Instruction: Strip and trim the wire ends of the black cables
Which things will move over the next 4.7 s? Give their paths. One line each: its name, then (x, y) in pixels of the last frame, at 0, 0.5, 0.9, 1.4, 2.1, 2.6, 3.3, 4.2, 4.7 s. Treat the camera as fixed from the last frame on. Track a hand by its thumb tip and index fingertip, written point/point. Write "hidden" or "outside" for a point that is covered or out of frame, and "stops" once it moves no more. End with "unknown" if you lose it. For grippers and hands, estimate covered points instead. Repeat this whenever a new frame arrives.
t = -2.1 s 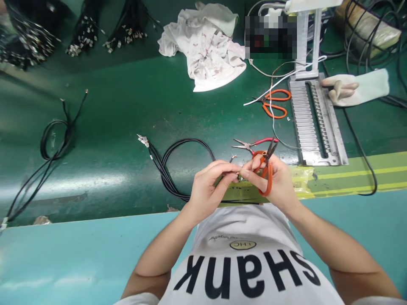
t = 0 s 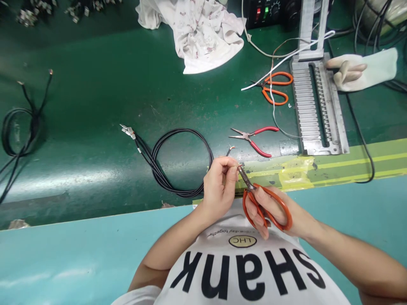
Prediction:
orange-handled scissors: (261, 200) (261, 200) (258, 200) (258, 200) (261, 202) (260, 200) (276, 216) (260, 191) (260, 191)
left hand: (236, 170)/(235, 168) (236, 171)/(237, 169) (238, 173)/(239, 171) (241, 173)/(243, 172) (242, 175)/(246, 169) (239, 175)/(242, 172) (239, 167)/(241, 167) (237, 169)/(236, 169) (237, 169)/(236, 170)
right hand: (254, 190)/(257, 220) (254, 189)/(256, 219) (249, 187)/(252, 217) (250, 187)/(254, 215) (252, 189)/(256, 216) (254, 190)/(256, 216) (266, 214)/(277, 232) (254, 182)/(258, 207) (250, 185)/(261, 210)

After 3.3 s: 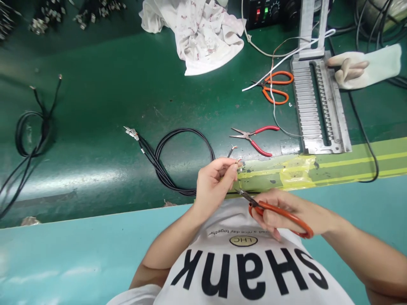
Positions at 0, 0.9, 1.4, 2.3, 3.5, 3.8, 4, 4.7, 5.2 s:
orange-handled scissors: (272, 213) (259, 189) (258, 190) (284, 172) (265, 157) (262, 155) (259, 155) (230, 111) (230, 111)
coiled black cable bundle: (178, 161) (176, 160) (176, 160) (172, 162) (172, 162) (172, 162) (171, 163) (168, 164) (167, 163)
left hand: (238, 166)/(240, 166) (235, 168)/(235, 168) (236, 168)/(235, 168) (234, 166)/(233, 165) (230, 164)/(233, 168) (230, 164)/(232, 167) (227, 164)/(231, 166) (227, 163)/(226, 164) (230, 164)/(226, 166)
right hand: (263, 211)/(275, 230) (252, 180)/(257, 206) (248, 183)/(259, 209) (257, 179)/(268, 177) (237, 167)/(249, 158) (235, 164)/(247, 158) (234, 158)/(246, 154) (231, 137)/(227, 135) (228, 159)/(228, 159)

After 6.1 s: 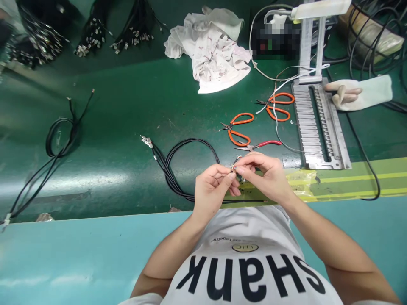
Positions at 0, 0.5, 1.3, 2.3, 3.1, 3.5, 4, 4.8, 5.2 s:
left hand: (236, 173)/(234, 176) (233, 172)/(234, 175) (235, 175)/(233, 170) (232, 167)/(232, 171) (235, 171)/(233, 173) (234, 167)/(230, 171) (235, 166)/(231, 170) (233, 164)/(229, 168) (233, 169)/(231, 170)
right hand: (238, 170)/(236, 169) (235, 170)/(234, 165) (237, 171)/(235, 172) (240, 171)/(238, 172) (239, 175)/(249, 170) (242, 178)/(240, 184) (243, 176)/(242, 178) (244, 174)/(242, 179) (237, 172)/(251, 162)

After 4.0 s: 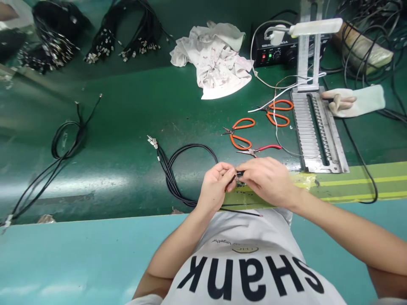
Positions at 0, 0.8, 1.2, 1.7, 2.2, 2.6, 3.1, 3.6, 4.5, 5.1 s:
left hand: (238, 169)/(234, 173) (236, 166)/(232, 171) (236, 171)/(234, 173) (236, 168)/(232, 172) (234, 166)/(231, 171) (239, 172)/(237, 174) (236, 169)/(233, 173) (234, 168)/(231, 171) (236, 176)/(234, 174) (224, 172)/(223, 171)
right hand: (245, 178)/(244, 180) (246, 176)/(244, 181) (239, 174)/(253, 165) (242, 174)/(245, 178) (244, 175)/(244, 180) (240, 176)/(253, 164) (244, 174)/(247, 177) (243, 176)/(246, 183) (243, 174)/(253, 178) (218, 177)/(221, 176)

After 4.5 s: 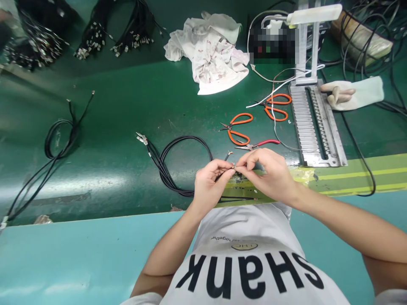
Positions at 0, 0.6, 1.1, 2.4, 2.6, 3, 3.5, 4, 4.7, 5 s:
red-handled needle-nose pliers: (256, 147) (256, 147) (256, 147) (256, 147) (256, 147) (256, 147) (256, 147) (257, 148) (280, 171) (276, 177)
left hand: (235, 171)/(232, 169) (222, 167)/(221, 166) (211, 165)/(212, 167) (231, 171)/(230, 168) (228, 164)/(229, 162) (234, 178)/(231, 175) (249, 191)/(253, 187) (241, 182)/(247, 178) (244, 183)/(248, 180) (239, 180)/(244, 179)
right hand: (241, 169)/(252, 172) (215, 173)/(219, 171) (213, 177)/(211, 177) (234, 162)/(234, 162) (247, 159)/(245, 155) (254, 200)/(254, 193) (255, 186)/(254, 188) (264, 160)/(263, 144) (288, 183)/(274, 172) (282, 184)/(269, 188)

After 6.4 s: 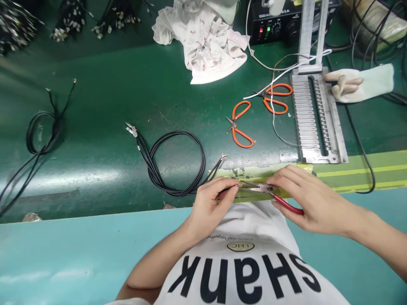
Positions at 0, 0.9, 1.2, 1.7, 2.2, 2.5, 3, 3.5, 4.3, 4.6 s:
red-handled needle-nose pliers: (272, 193) (268, 205) (264, 213) (263, 227) (261, 229) (262, 229) (252, 222) (245, 224) (260, 228) (258, 225)
coiled black cable bundle: (172, 163) (173, 164) (171, 165) (170, 167) (168, 168) stops
left hand: (236, 191)/(241, 188) (234, 205)/(242, 201) (231, 209)/(237, 210) (223, 228)/(230, 230) (222, 226)/(229, 230) (222, 226)/(229, 230) (220, 220)/(227, 223) (221, 220)/(227, 225) (221, 226)/(227, 231) (218, 224)/(226, 225)
right hand: (276, 203)/(266, 187) (281, 211)/(267, 199) (276, 225)/(267, 215) (280, 248)/(270, 238) (278, 246)/(271, 240) (281, 247)/(273, 241) (271, 229)/(261, 219) (267, 232)/(257, 226) (283, 245)/(266, 232) (281, 238)/(264, 229)

